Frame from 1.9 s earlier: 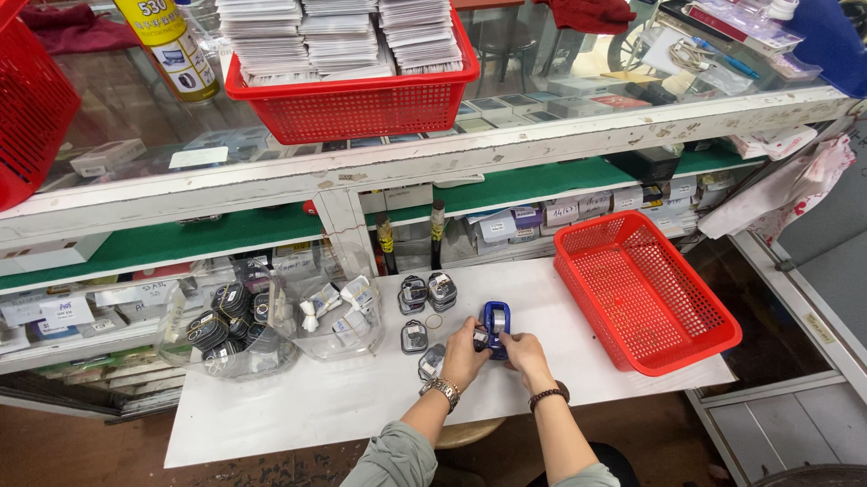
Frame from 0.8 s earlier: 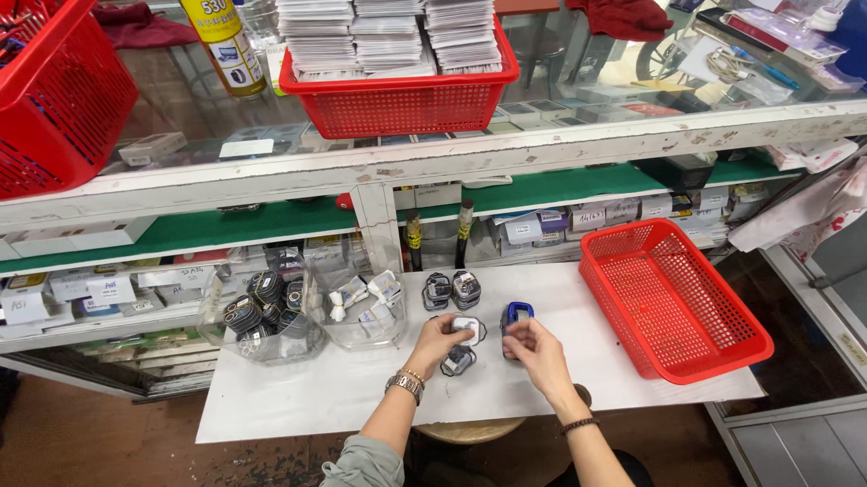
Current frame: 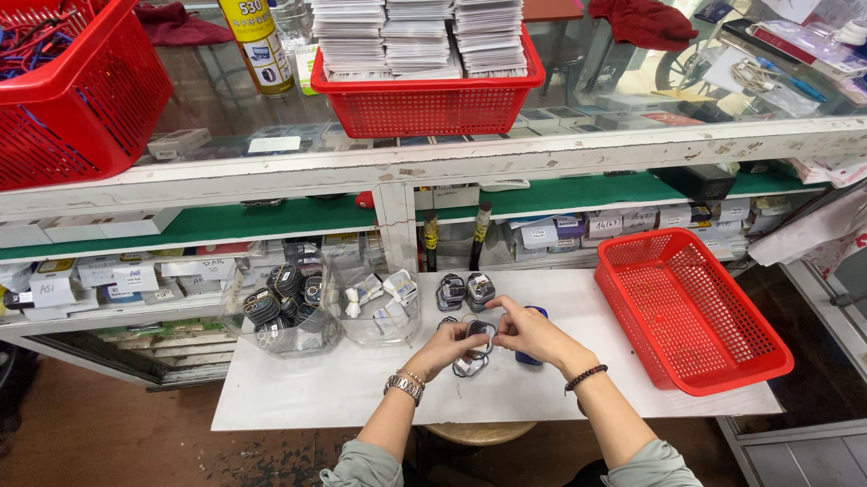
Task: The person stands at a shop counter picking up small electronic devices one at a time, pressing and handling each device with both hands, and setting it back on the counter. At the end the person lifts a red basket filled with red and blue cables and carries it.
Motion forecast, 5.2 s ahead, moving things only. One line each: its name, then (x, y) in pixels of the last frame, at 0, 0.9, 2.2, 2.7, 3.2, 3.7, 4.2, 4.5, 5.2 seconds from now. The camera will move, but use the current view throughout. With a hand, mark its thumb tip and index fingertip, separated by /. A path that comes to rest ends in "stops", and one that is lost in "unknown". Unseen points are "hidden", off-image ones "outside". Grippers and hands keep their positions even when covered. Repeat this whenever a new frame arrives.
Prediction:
small clear plastic case with dark contents: (480, 334) (464, 340) (469, 358) stops
small clear plastic case with dark contents: (447, 332) (447, 332) (447, 332) (447, 332) (447, 332) (448, 327) (451, 326) (468, 326) (470, 323)
left hand: (487, 340)/(484, 344) (475, 336)/(472, 330) (517, 364)/(518, 346) (520, 359)/(518, 349) (520, 358)/(518, 348) (461, 341)/(437, 309) (452, 326)/(452, 311) (472, 320)/(472, 306) (480, 324)/(473, 305)
right hand: (496, 341)/(488, 309) (483, 345)/(475, 337) (539, 344)/(540, 349) (527, 343)/(528, 359) (525, 352)/(522, 362) (511, 346)/(511, 345) (488, 336)/(486, 333) (487, 335)/(484, 330) (485, 329)/(487, 305)

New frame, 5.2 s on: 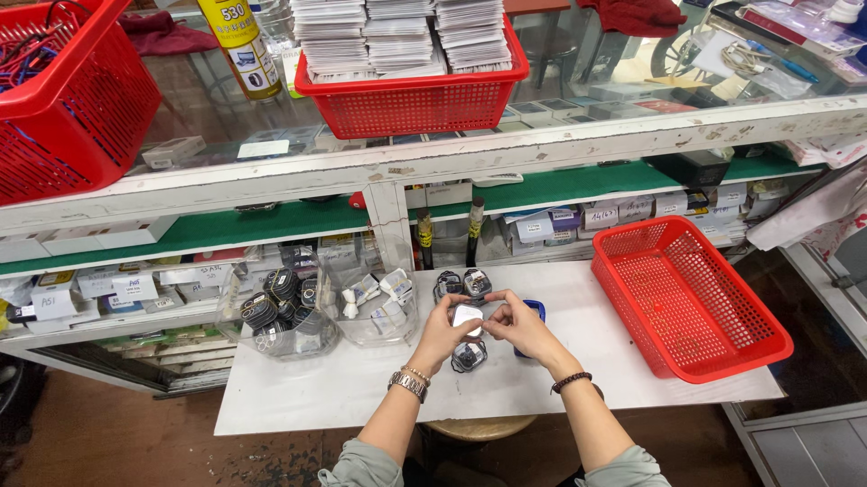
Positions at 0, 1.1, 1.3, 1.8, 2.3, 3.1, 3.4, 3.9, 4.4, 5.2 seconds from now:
small clear plastic case with dark contents: (467, 319) (478, 324) (490, 327) (506, 334) (507, 335) (467, 320) (462, 319) (463, 319) (454, 316) (459, 328)
left hand: (479, 319)/(472, 301) (487, 319)/(482, 315) (504, 328)/(495, 317) (520, 349)/(504, 326) (522, 348)/(504, 325) (475, 314)/(478, 311) (469, 314)/(472, 314) (479, 319)/(479, 314) (469, 307)/(467, 305) (478, 328)/(470, 337)
right hand: (483, 325)/(485, 300) (498, 330)/(480, 349) (537, 327)/(540, 331) (526, 332)/(525, 343) (528, 350)/(526, 360) (498, 326)/(502, 313) (481, 326)/(479, 299) (481, 324)/(479, 291) (473, 333)/(476, 307) (502, 325)/(480, 345)

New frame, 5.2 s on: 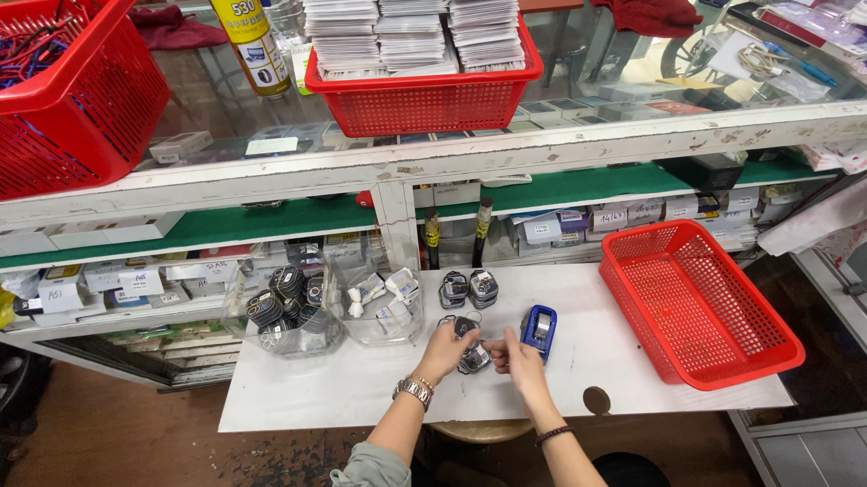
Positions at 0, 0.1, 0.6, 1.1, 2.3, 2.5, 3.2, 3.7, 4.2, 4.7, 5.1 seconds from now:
small clear plastic case with dark contents: (465, 329) (472, 340) (473, 347) (474, 354) stops
small clear plastic case with dark contents: (446, 325) (446, 325) (446, 325) (446, 325) (461, 315) (482, 314) (489, 312) (480, 308) (482, 315) (494, 332) (514, 342)
left hand: (483, 329)/(475, 338) (485, 345)/(469, 339) (504, 361)/(502, 327) (524, 356)/(523, 346) (463, 318)/(461, 301) (486, 309)/(486, 299) (497, 316)/(496, 303) (492, 298)/(484, 294) (490, 307)/(487, 301) (506, 339)/(499, 327) (527, 357)/(525, 342)
right hand: (507, 327)/(485, 346) (528, 327)/(507, 341) (542, 339)/(546, 346) (532, 335)/(529, 349) (505, 346)/(505, 345) (499, 329)/(499, 331) (501, 327)/(511, 330) (498, 327)/(502, 306) (498, 325)/(488, 319) (542, 332)/(545, 335) (529, 331)/(533, 346)

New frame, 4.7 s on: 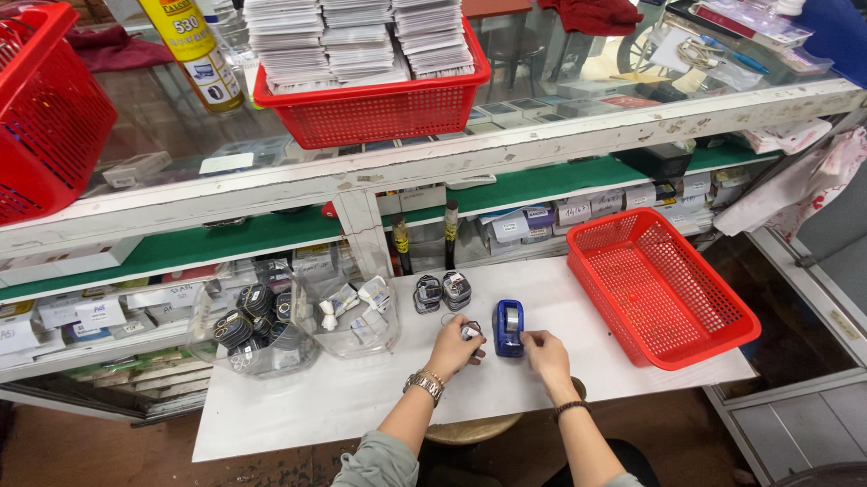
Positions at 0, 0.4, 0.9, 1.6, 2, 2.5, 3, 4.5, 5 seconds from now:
small clear plastic case with dark contents: (470, 331) (489, 341) (489, 342) (471, 317) (453, 323) (454, 324) (453, 329) (448, 310) (467, 323)
left hand: (484, 338)/(478, 326) (506, 354)/(503, 339) (507, 351)/(504, 340) (472, 318)/(469, 308) (458, 314)/(464, 311) (459, 315)/(464, 313) (460, 321)/(464, 322) (454, 302)/(451, 299) (437, 308)/(438, 311)
right hand: (519, 327)/(523, 330) (507, 328)/(512, 342) (511, 349)/(516, 354) (505, 323)/(506, 322) (475, 328)/(471, 304) (472, 328)/(463, 300) (471, 334)/(450, 282) (468, 311)/(454, 318) (471, 327)/(479, 318)

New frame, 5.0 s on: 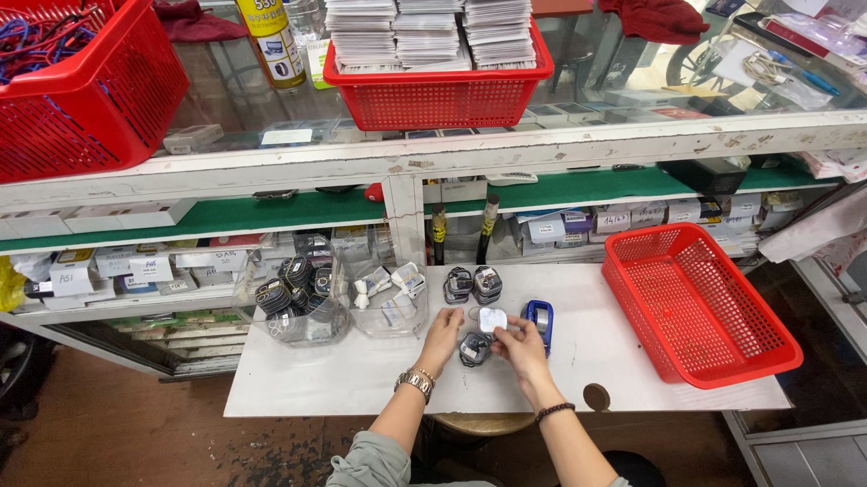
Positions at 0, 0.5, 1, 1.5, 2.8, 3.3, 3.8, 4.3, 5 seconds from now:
small clear plastic case with dark contents: (492, 321) (480, 347) hidden hidden hidden hidden hidden hidden hidden
stack of small plastic cases: (474, 350) (478, 351) (479, 342) (475, 354) (481, 348) (480, 346) (485, 342) (482, 347) (454, 337)
left hand: (464, 302)/(464, 306) (482, 342)/(475, 327) (470, 321)/(468, 323) (461, 333)/(463, 336) (471, 339)/(467, 334) (490, 356)/(471, 330) (477, 356)/(480, 316) (474, 365)/(479, 333) (454, 337)/(456, 331)
right hand: (495, 324)/(503, 316) (477, 352)/(492, 349) (492, 328)/(492, 318) (478, 351)/(472, 336) (482, 341)/(491, 334) (481, 349)/(488, 341) (491, 338)/(500, 314) (488, 367)/(486, 333) (473, 329)/(478, 315)

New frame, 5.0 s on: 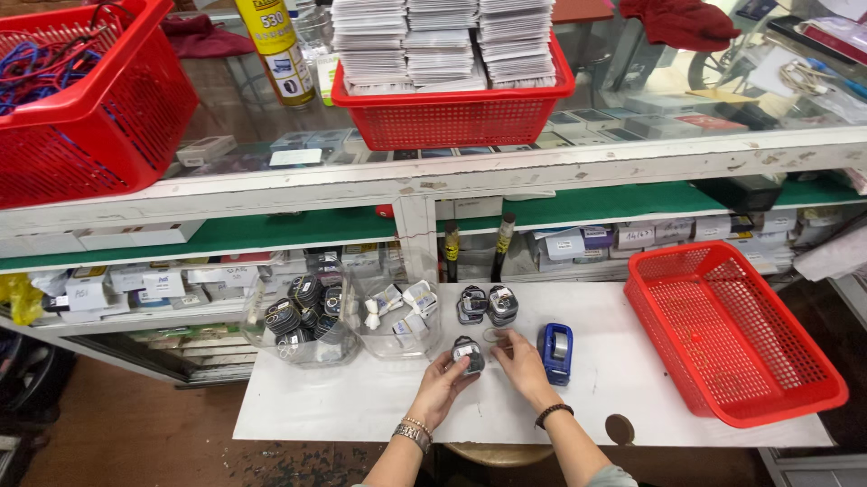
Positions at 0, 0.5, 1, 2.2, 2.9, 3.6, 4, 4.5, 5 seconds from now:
stack of small plastic cases: (467, 357) (472, 365) (482, 355) (486, 342) (490, 297) (444, 331) (420, 349) stops
thin rubber band: (494, 337) (492, 348) (507, 339) (487, 342) (488, 296) hidden hidden hidden hidden
bundle of small plastic cases: (503, 303) (503, 303) (503, 303) (503, 303) (503, 303) (503, 303) (503, 303) (502, 302) (516, 286)
left hand: (467, 355)/(469, 348) (470, 365)/(480, 356) (480, 358)/(484, 337) (490, 344)/(485, 325) (434, 356)/(448, 338) (399, 279)/(403, 273) (409, 298)/(412, 292) (399, 294)/(401, 283) (404, 291)/(407, 283)
right hand: (487, 346)/(492, 331) (485, 354)/(480, 353) (520, 324)/(504, 327) (501, 342)/(494, 323) (498, 293)/(488, 290) (428, 303)/(425, 288) (419, 360)/(415, 351) (493, 302)/(498, 268) (507, 295)/(517, 259)

